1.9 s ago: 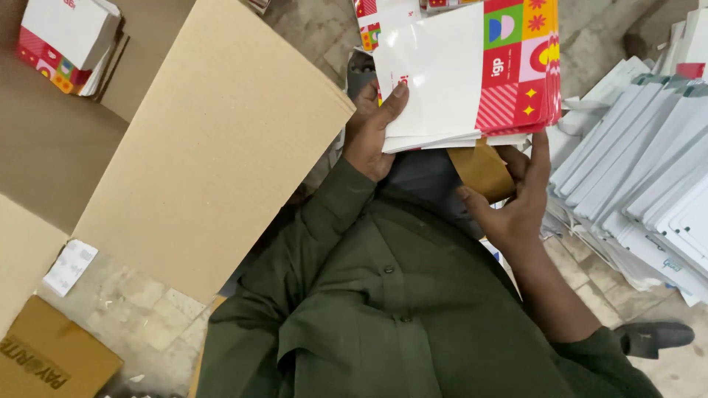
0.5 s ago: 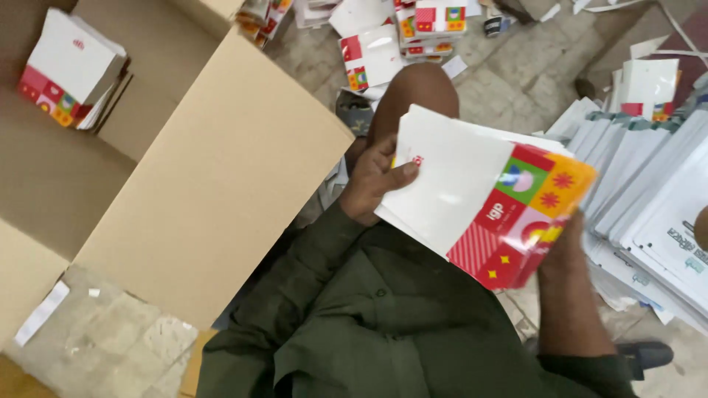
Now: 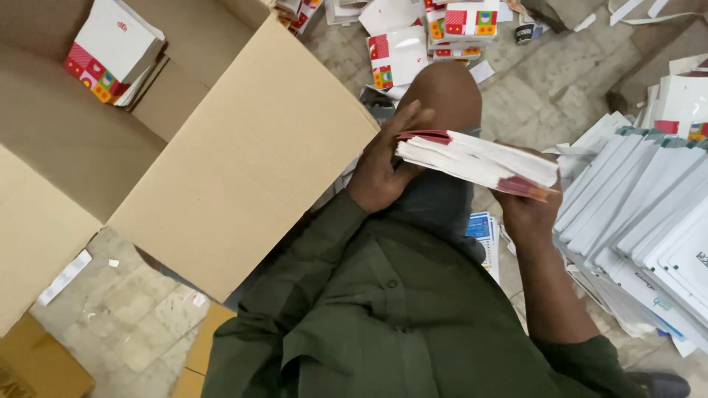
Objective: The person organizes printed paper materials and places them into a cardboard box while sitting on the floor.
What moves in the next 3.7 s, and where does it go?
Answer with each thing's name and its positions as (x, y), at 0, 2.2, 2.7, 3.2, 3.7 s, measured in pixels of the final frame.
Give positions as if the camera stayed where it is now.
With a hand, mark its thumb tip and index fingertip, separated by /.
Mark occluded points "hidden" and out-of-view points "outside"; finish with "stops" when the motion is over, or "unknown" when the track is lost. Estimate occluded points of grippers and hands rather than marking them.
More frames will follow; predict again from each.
stack of white and red igp printed cards: (478, 164) outside (55, 31) (87, 40) outside
left hand: (425, 159)/(414, 106) outside outside (13, 139)/outside (25, 136)/outside
right hand: (493, 179)/(511, 161) outside (74, 23)/(75, 16) (94, 18)/(123, 23) (19, 74)/(3, 41)

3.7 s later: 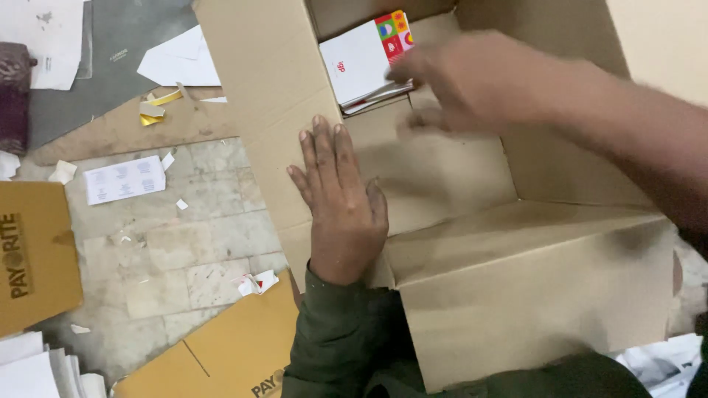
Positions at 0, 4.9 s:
left hand: (375, 189)/(339, 130) outside/(691, 359)

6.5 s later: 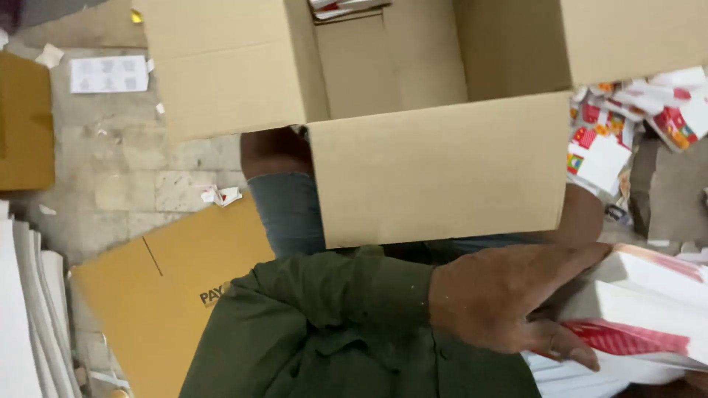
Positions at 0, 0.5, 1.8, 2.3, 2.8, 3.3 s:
stack of white and red igp printed cards: (639, 315) outside (360, 44) (354, 49) (349, 41) outside
left hand: (571, 351)/(585, 244) (292, 1)/outside (284, 23)/outside (284, 24)/outside (290, 26)/outside (294, 33)/outside

